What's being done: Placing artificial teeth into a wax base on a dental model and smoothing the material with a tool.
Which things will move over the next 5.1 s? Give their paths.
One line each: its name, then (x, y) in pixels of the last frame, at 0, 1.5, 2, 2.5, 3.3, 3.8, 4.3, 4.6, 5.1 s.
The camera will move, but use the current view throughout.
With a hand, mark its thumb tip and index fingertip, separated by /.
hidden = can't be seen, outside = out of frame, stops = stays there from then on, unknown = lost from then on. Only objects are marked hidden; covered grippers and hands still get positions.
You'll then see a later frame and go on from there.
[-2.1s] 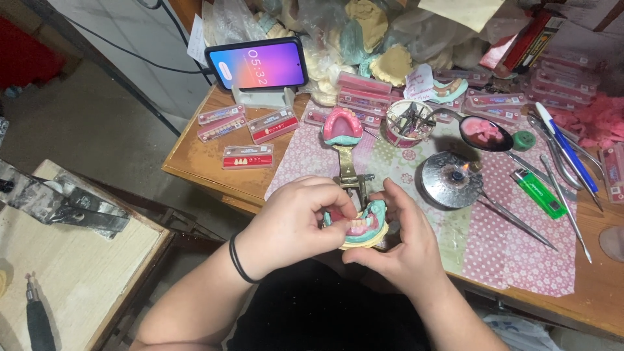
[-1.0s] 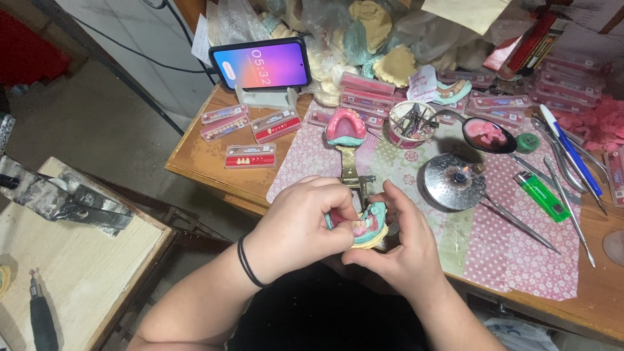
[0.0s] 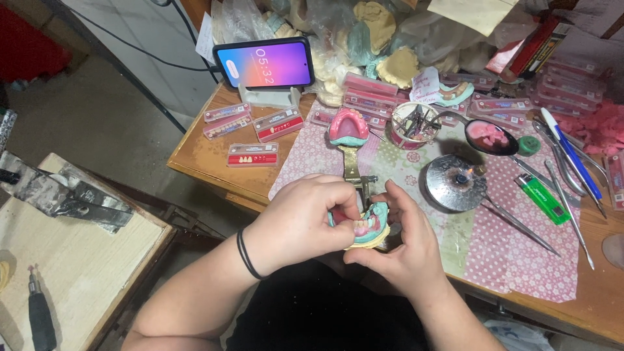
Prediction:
dental models on hinged metal articulator: (366, 221) (366, 221) (359, 218) (366, 220) (396, 214) (402, 208) stops
metal wax carving tool: (520, 226) (520, 226) (520, 226) (520, 226) (520, 226) (534, 208) (556, 180) (553, 182) (473, 227)
left hand: (348, 228)/(348, 222) (352, 227)/(354, 223) (346, 257)/(368, 204) (361, 256)/(390, 187) (390, 244)/(409, 184) (401, 239)/(408, 173) (409, 239)/(407, 170) stops
right hand: (347, 261)/(390, 185) (349, 260)/(390, 184) (354, 258)/(398, 180) (371, 262)/(423, 178) (527, 229)/(530, 210) (537, 205)/(514, 192) (560, 179)/(544, 173) (561, 184)/(547, 176) (489, 243)/(472, 233)

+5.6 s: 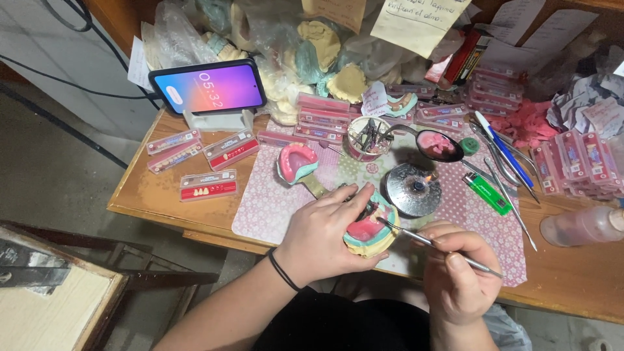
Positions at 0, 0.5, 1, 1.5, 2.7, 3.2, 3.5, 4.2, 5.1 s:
metal wax carving tool: (439, 247) (477, 211) (474, 211) (473, 212) (433, 272) (430, 275) (430, 274) (438, 265) (434, 285)
right hand: (452, 259)/(439, 245) (484, 208)/(473, 205) (479, 208)/(468, 205) (477, 209)/(468, 205) (435, 283)/(421, 264) (432, 286)/(418, 270) (435, 286)/(420, 269) (446, 274)/(433, 256) (433, 282)/(422, 270)

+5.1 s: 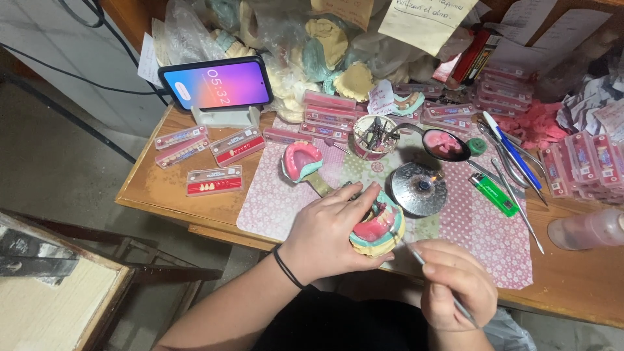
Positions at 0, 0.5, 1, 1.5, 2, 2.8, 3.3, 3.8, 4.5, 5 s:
metal wax carving tool: (438, 283) (438, 278) (435, 267) (436, 272) (430, 275) (430, 269) (432, 270) (424, 279) (431, 272) (422, 283)
right hand: (438, 281)/(426, 269) (440, 280)/(429, 268) (439, 271)/(431, 259) (441, 275)/(431, 265) (431, 277)/(423, 266) (432, 272)/(425, 263) (436, 275)/(429, 264) (425, 285)/(418, 272) (431, 273)/(426, 264) (422, 289)/(418, 279)

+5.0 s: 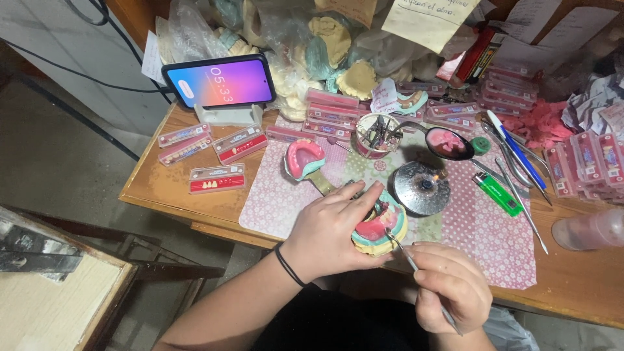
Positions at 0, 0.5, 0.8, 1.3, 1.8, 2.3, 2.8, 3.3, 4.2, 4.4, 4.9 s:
dental models on hinged metal articulator: (377, 222) (378, 222) (378, 222) (378, 222) (377, 223) (379, 221) (379, 222) (380, 223) (360, 218) (362, 217) (361, 224)
metal wax carving tool: (424, 281) (433, 276) (433, 277) (426, 280) (421, 279) (511, 200) (512, 197) (516, 210) (426, 223) stops
left hand: (391, 259)/(379, 185) (392, 259)/(378, 186) (391, 258)/(378, 186) (392, 259)/(379, 185) (391, 259)/(379, 186) (388, 258)/(380, 186) (388, 258)/(381, 188) (389, 260)/(380, 189) (312, 169)/(281, 130) (312, 163)/(281, 138) (325, 167)/(305, 137)
right hand: (425, 286)/(420, 277) (434, 274)/(430, 268) (434, 278)/(431, 269) (427, 282)/(423, 275) (422, 287)/(417, 276) (499, 194)/(504, 184) (503, 190)/(504, 179) (520, 216)/(503, 195) (378, 270)/(421, 239) (379, 270)/(422, 239) (374, 282)/(419, 240)

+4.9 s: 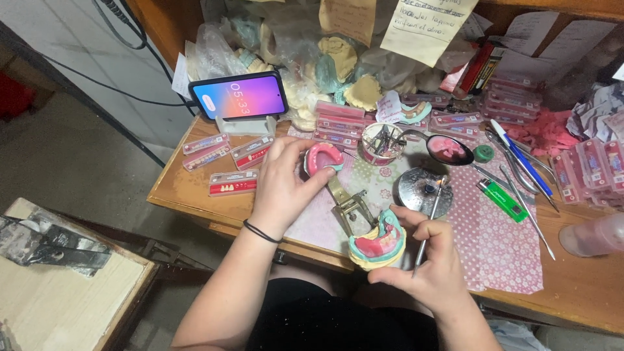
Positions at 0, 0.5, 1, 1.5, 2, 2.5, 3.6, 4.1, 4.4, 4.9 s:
metal wax carving tool: (428, 226) (423, 228) (422, 225) (422, 226) (422, 227) (421, 228) (472, 221) (474, 229) stops
left hand: (330, 171)/(313, 144) (340, 170)/(350, 151) (351, 205)/(373, 181) (355, 223)/(380, 198) (354, 224)/(379, 201) (352, 222)/(375, 195) (381, 206)/(385, 166) (384, 194)/(388, 170) (381, 189)/(384, 164) (379, 187)/(381, 161)
right hand: (376, 279)/(419, 240) (359, 284)/(408, 232) (368, 281)/(409, 234) (369, 280)/(410, 237) (369, 282)/(409, 237) (373, 278)/(408, 236) (463, 215)/(459, 199) (467, 216)/(456, 206) stops

